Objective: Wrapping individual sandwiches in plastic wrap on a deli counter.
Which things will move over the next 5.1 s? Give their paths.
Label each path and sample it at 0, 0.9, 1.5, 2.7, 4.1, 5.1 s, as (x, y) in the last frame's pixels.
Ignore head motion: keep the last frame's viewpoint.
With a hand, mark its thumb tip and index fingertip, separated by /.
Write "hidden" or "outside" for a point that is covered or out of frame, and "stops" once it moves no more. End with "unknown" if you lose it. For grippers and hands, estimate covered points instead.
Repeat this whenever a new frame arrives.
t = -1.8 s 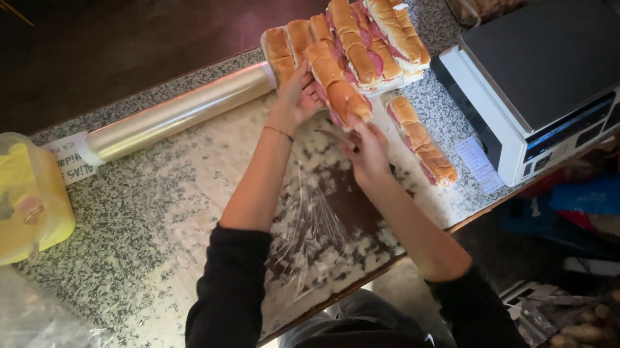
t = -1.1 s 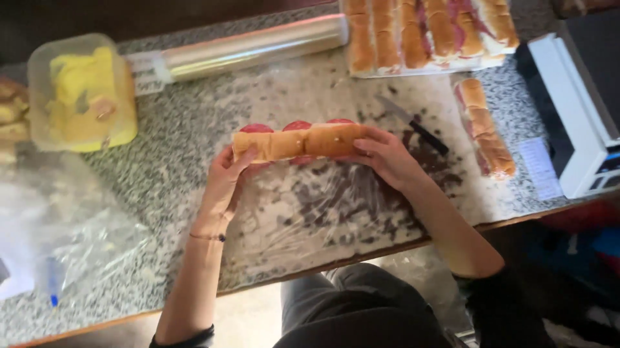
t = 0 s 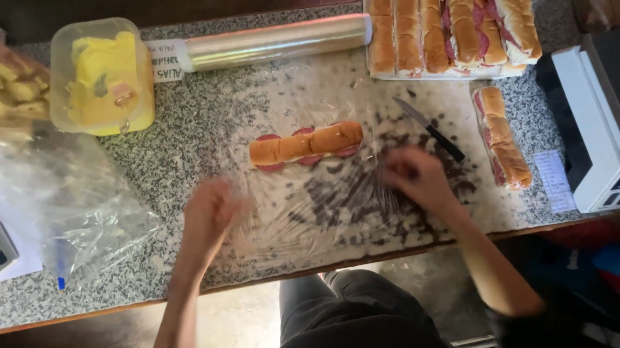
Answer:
long salami sandwich: (306, 145) (306, 145) (306, 145) (306, 143) (313, 162) (305, 154)
sheet of clear plastic wrap: (308, 174) (308, 153) (307, 132) (306, 133) (313, 152) (305, 150)
left hand: (245, 200)/(229, 187) (201, 180)/(214, 169) (240, 142)/(240, 138) (307, 152)/(304, 127) (284, 189)/(280, 160) (234, 168)/(229, 170)
right hand: (382, 177)/(387, 163) (426, 133)/(416, 136) (394, 78)/(391, 77) (321, 144)/(316, 125) (345, 177)/(342, 136) (382, 136)/(384, 129)

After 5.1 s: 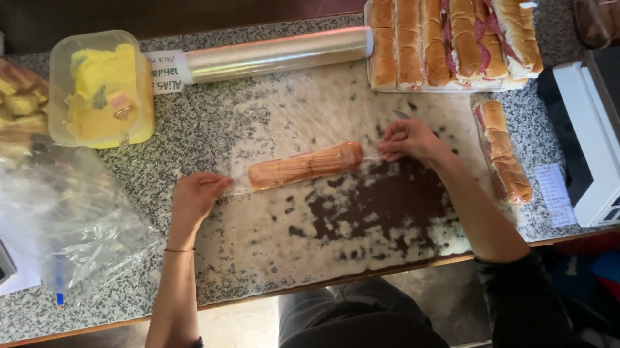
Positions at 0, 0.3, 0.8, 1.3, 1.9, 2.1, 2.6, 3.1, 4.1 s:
black-handled knife: (429, 141) (429, 140) (391, 119) (231, 91) (445, 99) (430, 136) (426, 129) stops
sheet of clear plastic wrap: (305, 161) (303, 152) (303, 152) (303, 152) (303, 152) (303, 152) (305, 147) (306, 149) (306, 168)
left hand: (234, 181)/(229, 182) (202, 193)/(200, 186) (258, 158)/(260, 130) (258, 164)/(258, 133) (260, 167)/(260, 135) (262, 167)/(261, 136) (250, 148)/(253, 127) (261, 145)/(255, 136) (214, 215)/(212, 214)
right hand: (382, 147)/(385, 140) (413, 154)/(426, 134) (413, 136)/(410, 127) (251, 97)/(231, 95) (467, 117)/(440, 100) (447, 154)/(433, 133) (359, 104)/(363, 101) (372, 128)/(378, 116) (390, 155)/(388, 151)

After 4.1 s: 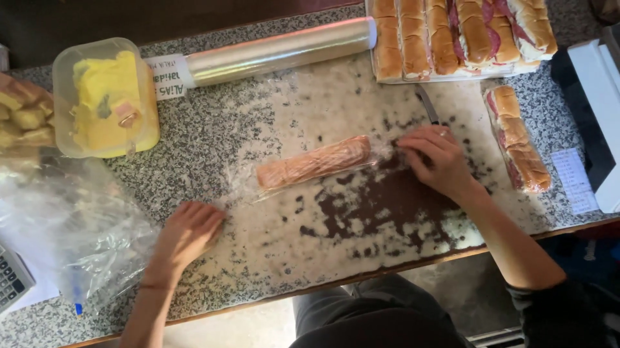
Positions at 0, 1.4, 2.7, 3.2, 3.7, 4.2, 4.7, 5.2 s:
long salami sandwich: (314, 162) (303, 158) (293, 155) (297, 155) (324, 184) (329, 165) (329, 172) (331, 184)
sheet of clear plastic wrap: (314, 166) (303, 158) (293, 154) (297, 155) (324, 184) (333, 155) (329, 162) (330, 171)
left hand: (224, 218)/(223, 218) (355, 161)/(326, 104) (343, 151)/(329, 104) (354, 160)/(343, 119) (286, 173)/(299, 162) (344, 170)/(324, 142) (318, 148)/(326, 154) (308, 152)/(270, 122)
right hand: (400, 149)/(398, 145) (328, 169)/(338, 121) (339, 133)/(327, 120) (349, 137)/(328, 112) (353, 188)/(354, 173) (340, 170)/(344, 131) (333, 142)/(331, 137) (323, 154)/(325, 120)

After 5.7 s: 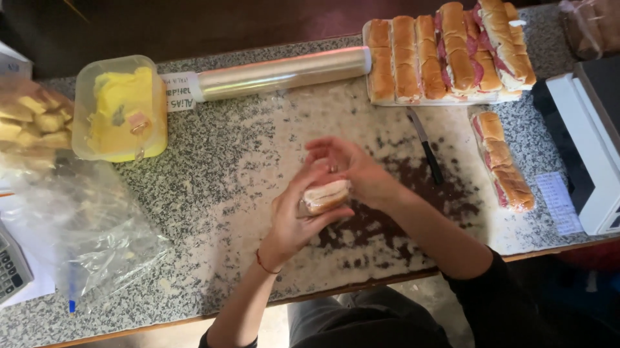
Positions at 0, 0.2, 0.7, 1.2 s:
long salami sandwich: (325, 200) (322, 195) (324, 186) (476, 162)
sheet of clear plastic wrap: (325, 200) (322, 195) (324, 186) (476, 162)
left hand: (356, 211)/(331, 169) (353, 213)/(331, 178) (307, 204)/(319, 184) (317, 197)/(313, 155)
right hand: (315, 181)/(309, 142) (351, 170)/(330, 139) (321, 200)/(318, 178) (477, 136)/(469, 140)

